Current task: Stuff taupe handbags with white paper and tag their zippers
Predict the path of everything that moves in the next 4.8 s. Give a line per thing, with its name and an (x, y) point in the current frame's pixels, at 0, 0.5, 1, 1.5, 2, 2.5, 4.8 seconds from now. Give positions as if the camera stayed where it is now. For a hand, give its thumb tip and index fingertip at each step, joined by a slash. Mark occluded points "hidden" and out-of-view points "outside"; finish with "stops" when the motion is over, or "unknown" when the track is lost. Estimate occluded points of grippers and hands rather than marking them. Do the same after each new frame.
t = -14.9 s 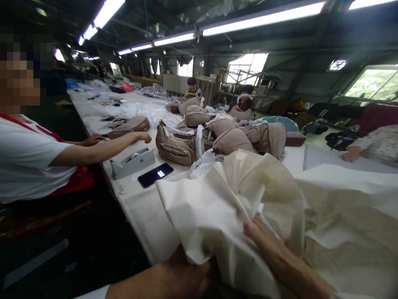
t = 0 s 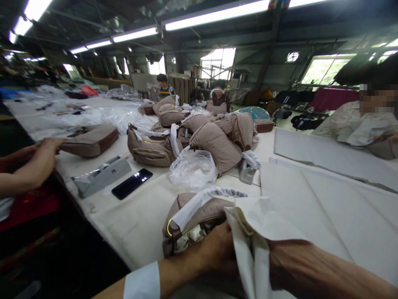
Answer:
taupe handbag with white-wrapped handle: (199, 233) (202, 237) (205, 242) (210, 243) (210, 254) (215, 254) (217, 268)
white stuffing paper: (255, 237) (242, 237) (250, 234) (203, 231) (218, 244) (219, 241) (225, 255)

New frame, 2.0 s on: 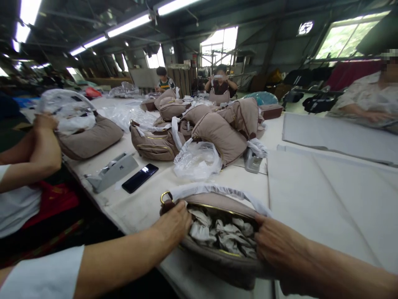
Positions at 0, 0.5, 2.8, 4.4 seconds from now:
taupe handbag with white-wrapped handle: (215, 243) (219, 243) (221, 255) (222, 251)
white stuffing paper: (223, 233) (223, 231) (229, 243) (249, 240)
left hand: (181, 230)/(190, 222) (198, 245)/(204, 246) (186, 251)/(196, 251) (241, 241)/(240, 230)
right hand: (271, 272)/(269, 263) (275, 288)/(252, 257) (301, 281)/(304, 293) (261, 276)/(259, 274)

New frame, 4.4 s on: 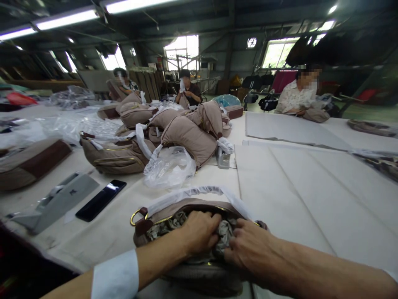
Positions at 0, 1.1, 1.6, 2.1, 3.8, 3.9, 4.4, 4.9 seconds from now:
taupe handbag with white-wrapped handle: (199, 253) (205, 246) (205, 252) (212, 253) (214, 252) (208, 251) (206, 243) (205, 245)
white stuffing paper: (223, 233) (223, 233) (211, 238) (214, 240) (199, 238) stops
left hand: (216, 237)/(215, 227) (229, 232)/(233, 231) (219, 246)/(213, 236) (214, 233)/(213, 222) unknown
right hand: (234, 264)/(233, 263) (265, 225)/(258, 212) (232, 232)/(231, 234) (236, 230)/(239, 229) (279, 263)/(278, 250) (280, 250)/(277, 249) (285, 269)/(289, 265) (281, 263)/(270, 247)

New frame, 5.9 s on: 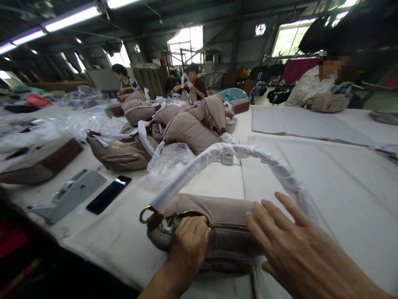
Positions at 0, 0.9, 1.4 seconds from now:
taupe handbag with white-wrapped handle: (208, 231) (186, 233) (202, 200)
left hand: (206, 228)/(210, 231) (152, 196)/(153, 201) (144, 191)/(140, 195)

